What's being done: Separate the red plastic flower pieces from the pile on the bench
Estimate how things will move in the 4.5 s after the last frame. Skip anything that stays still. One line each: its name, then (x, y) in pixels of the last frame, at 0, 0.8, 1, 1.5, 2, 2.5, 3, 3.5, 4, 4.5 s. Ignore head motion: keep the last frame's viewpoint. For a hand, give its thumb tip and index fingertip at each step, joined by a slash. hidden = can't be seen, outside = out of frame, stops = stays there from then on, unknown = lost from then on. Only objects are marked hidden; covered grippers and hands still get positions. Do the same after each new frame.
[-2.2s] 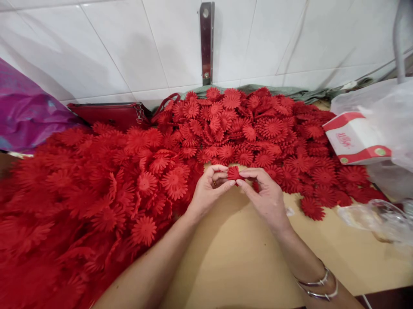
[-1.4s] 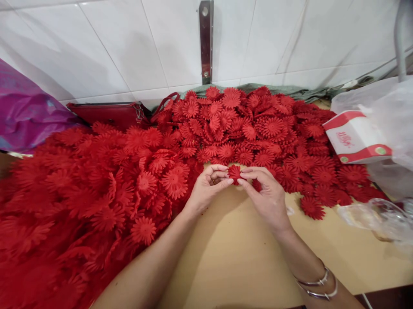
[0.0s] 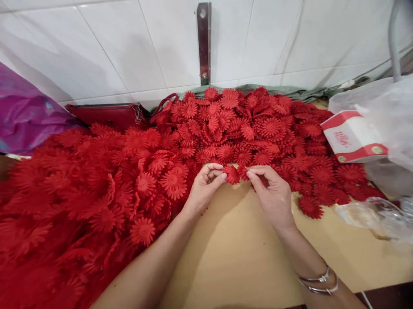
stack of red plastic flowers: (232, 174) (232, 175) (234, 176) (227, 173) (224, 169) (233, 173) (236, 175) (233, 174) (217, 166) (226, 170)
left hand: (228, 174)/(222, 170) (236, 181)/(230, 181) (236, 181)/(233, 181) (224, 175)/(217, 171) (222, 174)/(230, 174) (229, 177)/(227, 177) (235, 182)/(232, 177) (236, 183)/(235, 181) (218, 170)/(216, 167) (229, 177)/(228, 174)
right hand: (250, 173)/(247, 174) (241, 179)/(237, 180) (242, 177)/(241, 177) (256, 170)/(258, 171) (245, 176)/(248, 166) (238, 180)/(241, 165) (239, 179)/(240, 168) (237, 181)/(241, 169) (250, 171)/(248, 165) (243, 177)/(242, 174)

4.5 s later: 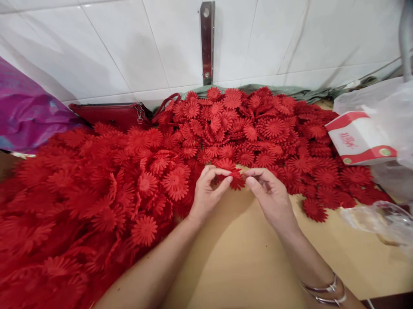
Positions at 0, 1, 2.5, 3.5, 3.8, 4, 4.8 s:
stack of red plastic flowers: (228, 171) (235, 173) (212, 168) (215, 164) (224, 166) (217, 164) (235, 174)
red plastic flower: hidden (243, 179) (237, 183) (226, 214) stops
red plastic flower: hidden hidden hidden (241, 179) (241, 180) (233, 189) (226, 199)
left hand: (231, 178)/(230, 175) (237, 184)/(238, 176) (198, 166)/(213, 171) (216, 168)/(220, 170) (229, 176)/(231, 172) (220, 170)/(223, 166) (236, 183)/(229, 165)
right hand: (246, 178)/(244, 175) (243, 178)/(247, 175) (243, 185)/(235, 183) (242, 177)/(245, 171) (242, 178)/(243, 174) (233, 187)/(232, 185) (240, 181)/(245, 173)

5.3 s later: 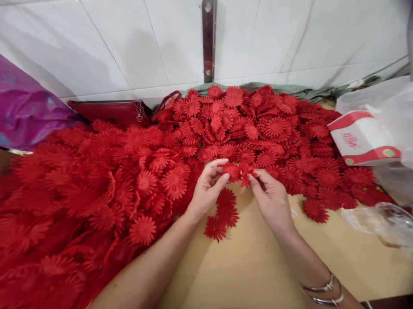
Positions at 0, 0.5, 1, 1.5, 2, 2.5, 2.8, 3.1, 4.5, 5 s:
stack of red plastic flowers: (232, 172) (224, 167) (231, 173) (221, 165) (234, 173) (231, 173) (233, 173) (221, 168) (217, 166) (223, 171)
red plastic flower: (247, 174) (244, 175) (246, 183) (241, 195) (230, 201) (230, 201) (230, 201) (230, 201) (230, 201) hidden
left hand: (231, 175)/(228, 162) (229, 174)/(234, 172) (232, 176)/(228, 177) (225, 169)/(220, 170) (234, 178)/(232, 176) (236, 180)/(234, 180) (241, 185)/(238, 180) (226, 171)/(224, 172) (219, 167)/(216, 168) (226, 174)/(224, 173)
right hand: (247, 175)/(243, 178) (247, 175)/(249, 181) (242, 179)/(241, 185) (236, 193)/(235, 198) (242, 180)/(242, 181) (239, 181)/(243, 187) (241, 180)/(242, 186) (246, 177)/(250, 188) (238, 183)/(239, 185) (234, 186)/(235, 190)

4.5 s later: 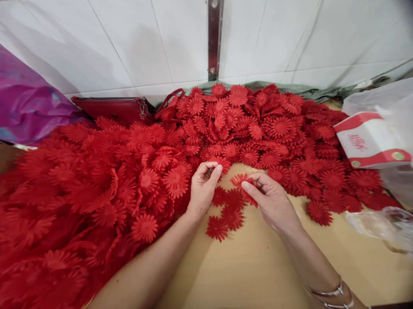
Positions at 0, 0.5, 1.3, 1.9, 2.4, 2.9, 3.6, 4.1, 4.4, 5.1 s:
stack of red plastic flowers: (220, 166) (226, 170) (235, 172) (217, 163) (233, 170) (240, 176) (240, 174) (242, 177) (238, 174) (230, 164)
red plastic flower: hidden hidden hidden (246, 175) (237, 199) hidden hidden hidden hidden hidden
left hand: (223, 167)/(219, 167) (229, 174)/(228, 173) (240, 184)/(240, 179) (222, 170)/(225, 162) (236, 179)/(226, 161) (243, 184)/(235, 167) (243, 182)/(236, 167) (244, 185)/(242, 168) (238, 179)/(235, 166) (230, 172)/(221, 157)
right hand: (241, 184)/(242, 185) (237, 186)/(238, 190) (243, 185)/(247, 178) (250, 180)/(245, 176) (245, 181)/(245, 173) (246, 181)/(247, 180) (246, 181)/(249, 170) (254, 179)/(246, 179) (270, 171)/(260, 174) (240, 186)/(235, 180)

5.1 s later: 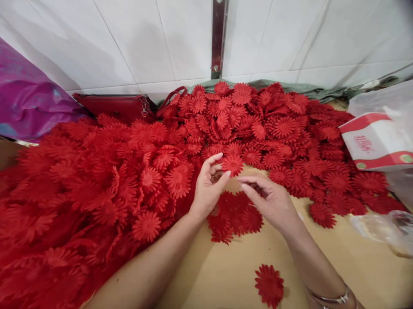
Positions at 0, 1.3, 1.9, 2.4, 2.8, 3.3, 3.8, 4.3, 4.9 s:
stack of red plastic flowers: (232, 164) (230, 164) (247, 176) (240, 174) (232, 166) (245, 175) (245, 174) (238, 170) (242, 176)
left hand: (233, 172)/(223, 156) (229, 169)/(223, 163) (247, 184)/(241, 176) (239, 177)/(233, 172) (230, 170)/(223, 164) (242, 180)/(237, 174) (247, 186)/(240, 173) (241, 176)/(237, 170) (251, 190)/(246, 173)
right hand: (243, 186)/(238, 181) (243, 192)/(244, 184) (252, 178)/(255, 177) (268, 173)/(260, 180) (261, 176)/(256, 177) (250, 179)/(255, 173) (255, 178)/(249, 178) (258, 176)/(256, 176) (251, 177)/(253, 179)

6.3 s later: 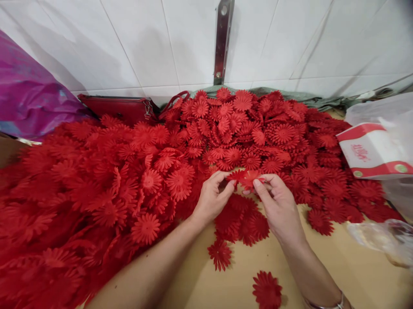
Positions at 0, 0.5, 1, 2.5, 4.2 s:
stack of red plastic flowers: (240, 178) (221, 165) (242, 179) (226, 170) (227, 173)
red plastic flower: hidden hidden hidden (254, 185) (261, 199)
left hand: (236, 183)/(237, 181) (225, 170)/(221, 173) (245, 187)/(240, 187) (232, 175)/(229, 175) (229, 176)/(228, 180)
right hand: (256, 181)/(256, 182) (259, 181)/(259, 179) (248, 184)/(253, 181) (261, 179)/(263, 176) unknown

